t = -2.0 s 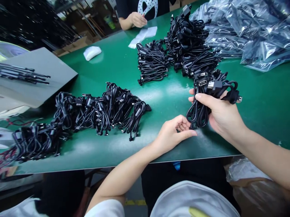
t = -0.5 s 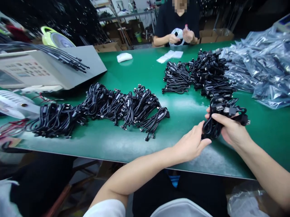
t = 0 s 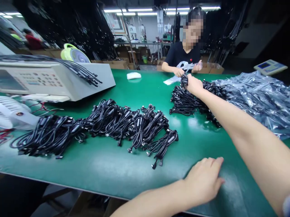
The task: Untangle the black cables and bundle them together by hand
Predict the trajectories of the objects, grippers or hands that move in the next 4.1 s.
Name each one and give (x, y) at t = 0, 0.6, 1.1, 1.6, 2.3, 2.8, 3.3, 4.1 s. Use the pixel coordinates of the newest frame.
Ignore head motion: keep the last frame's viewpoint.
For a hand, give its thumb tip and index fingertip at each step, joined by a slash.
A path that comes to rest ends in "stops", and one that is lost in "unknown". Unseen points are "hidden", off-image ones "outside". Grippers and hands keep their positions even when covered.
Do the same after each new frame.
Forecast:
pile of coiled black cables: (150, 130) (150, 130) (150, 130) (150, 130) (154, 126) (158, 126) (159, 139) (158, 142)
left hand: (227, 183)/(222, 159) (224, 184)/(222, 169) (223, 178)/(226, 164) (161, 152)/(158, 130) (145, 103)/(145, 96) (159, 114)/(149, 108) (154, 134)/(146, 129) (138, 100)/(143, 98)
right hand: (182, 89)/(186, 79) (177, 114)/(181, 95) (174, 105)/(178, 93) (185, 163)/(182, 157) (164, 134)/(163, 133) unknown

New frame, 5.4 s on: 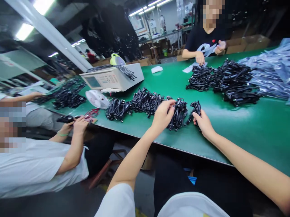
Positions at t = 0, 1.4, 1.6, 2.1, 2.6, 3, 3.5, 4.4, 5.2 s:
coiled black USB cable: (196, 112) (214, 118) (215, 117) (214, 119) (220, 126) (225, 126) (240, 114) (236, 117) (232, 118)
left hand: (172, 108)/(175, 103) (214, 115)/(207, 112) (213, 114)/(206, 109) (216, 115)/(213, 108) (216, 120)/(221, 111) (220, 121)/(221, 114) (224, 128)/(222, 126) (222, 129)/(220, 126) (229, 136)/(225, 125)
right hand: (193, 113)/(194, 113) (213, 123)/(215, 129) (215, 120)/(217, 129) (214, 126)/(216, 134) (214, 126)/(214, 135) (220, 118)/(217, 125) (238, 106)/(235, 111) (235, 111)/(232, 110) (227, 115)/(227, 111)

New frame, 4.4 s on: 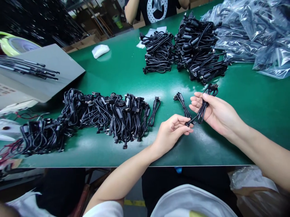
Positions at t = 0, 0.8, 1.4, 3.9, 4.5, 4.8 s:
coiled black USB cable: (205, 104) (200, 107) (190, 108) (207, 126) (201, 127) (200, 117)
left hand: (190, 127)/(188, 121) (200, 134)/(194, 118) (183, 117)/(181, 122) (195, 132)/(196, 133) (194, 129)/(196, 142) (196, 131)/(198, 138)
right hand: (203, 94)/(198, 94) (192, 106)/(192, 98) (198, 103)/(196, 92) (220, 121)/(216, 115) (202, 126)/(197, 126) (195, 124)/(191, 109)

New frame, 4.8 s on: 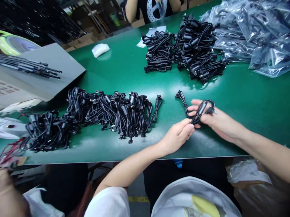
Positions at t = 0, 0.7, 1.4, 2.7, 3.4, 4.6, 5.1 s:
coiled black USB cable: (200, 113) (198, 106) (198, 123) (223, 92) (215, 97) (196, 116) (196, 115)
coiled black USB cable: (184, 104) (187, 109) (186, 119) (208, 99) (206, 104) hidden hidden
coiled black USB cable: (157, 108) (157, 108) (157, 108) (157, 108) (157, 108) (175, 108) (180, 113)
left hand: (196, 125)/(199, 132) (174, 105)/(172, 101) (179, 111)/(176, 102) (191, 122)/(187, 117) (191, 122)/(186, 117) (186, 117)/(178, 100) (176, 109)/(174, 101)
right hand: (196, 118)/(192, 106) (186, 112)/(186, 117) (184, 123)/(199, 125) (206, 89)/(208, 79) (203, 89)/(199, 86) (179, 124)/(180, 119) (181, 121)/(181, 118)

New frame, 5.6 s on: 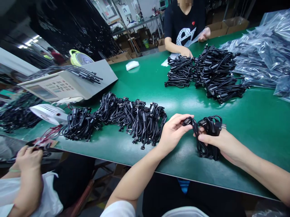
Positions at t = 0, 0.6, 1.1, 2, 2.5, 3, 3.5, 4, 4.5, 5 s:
coiled black USB cable: (213, 134) (216, 134) (239, 118) (231, 118) (206, 132) (220, 128) (234, 131) (218, 131) (216, 132) (215, 132)
coiled black USB cable: (196, 131) (203, 140) (221, 122) (218, 124) hidden hidden hidden hidden hidden hidden
coiled black USB cable: hidden hidden hidden hidden hidden (164, 125) (213, 136) (204, 135) (201, 136) (200, 134)
left hand: (193, 126)/(194, 118) (197, 130)/(194, 124) (212, 147)/(206, 145) (209, 141)/(208, 142) (157, 129)/(149, 120) (156, 127)/(159, 122) (199, 122)/(195, 116) (197, 127)/(191, 120) (198, 130)/(191, 122) (198, 130)/(193, 124)
right hand: (197, 135)/(198, 132) (197, 138)/(204, 136) (219, 110)/(223, 114) (219, 108)/(219, 112) (200, 138)/(193, 126) (202, 128)/(202, 131) (214, 134)/(207, 133) (203, 133)/(198, 134) (200, 137)/(196, 135) (198, 137)/(199, 134)

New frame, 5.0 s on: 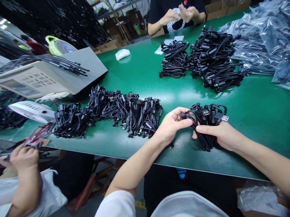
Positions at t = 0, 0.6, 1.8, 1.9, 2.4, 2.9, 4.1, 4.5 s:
coiled black USB cable: (212, 122) (213, 122) (224, 111) (235, 105) (231, 107) (228, 108) (226, 122) (210, 125)
coiled black USB cable: (196, 125) (197, 124) (210, 117) (219, 111) (216, 114) (216, 116) hidden hidden
coiled black USB cable: hidden hidden hidden hidden hidden hidden (202, 125) (196, 127)
left hand: (195, 121)/(189, 115) (196, 120)/(189, 117) (200, 125)/(196, 112) (205, 133)/(201, 119) (204, 126)/(201, 128) (197, 129)/(199, 126) (184, 113)/(179, 111) (187, 116)/(185, 117)
right hand: (195, 128)/(196, 125) (194, 128)/(196, 124) (208, 108)/(208, 104) (220, 99)/(219, 96) (217, 99)/(217, 99) (216, 100)/(217, 100) (203, 134)/(197, 124) (198, 132)/(193, 127)

